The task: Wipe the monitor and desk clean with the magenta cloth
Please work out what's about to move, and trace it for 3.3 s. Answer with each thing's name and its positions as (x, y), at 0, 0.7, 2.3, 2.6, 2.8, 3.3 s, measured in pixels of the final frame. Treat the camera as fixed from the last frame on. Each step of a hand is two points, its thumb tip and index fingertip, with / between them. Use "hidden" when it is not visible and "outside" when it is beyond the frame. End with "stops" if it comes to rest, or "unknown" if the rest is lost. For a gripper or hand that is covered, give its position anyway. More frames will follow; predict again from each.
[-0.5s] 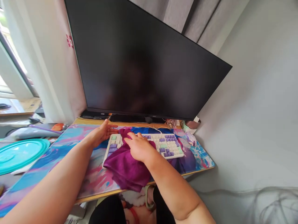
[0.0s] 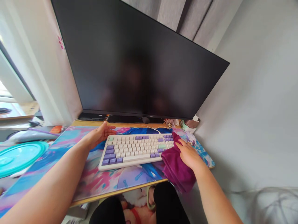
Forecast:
magenta cloth: (177, 167) (200, 163) (190, 173) (191, 174) (191, 173) (189, 171)
white and purple keyboard: (139, 149) (139, 149) (139, 149) (146, 146) (150, 145) hidden
left hand: (108, 122)/(116, 127) (114, 126)/(112, 127) unknown
right hand: (184, 151)/(176, 143) (203, 153)/(203, 145) (190, 161)/(181, 155) (189, 161)/(181, 155) (189, 161)/(182, 154) (189, 161)/(183, 153)

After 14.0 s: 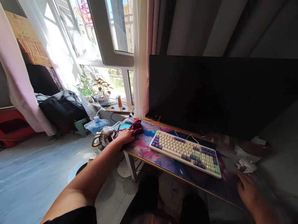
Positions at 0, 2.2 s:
magenta cloth: (136, 128) (170, 212)
left hand: (133, 137)/(134, 132) (157, 183)/(164, 172)
right hand: (235, 182)/(228, 172) (188, 202)/(183, 190)

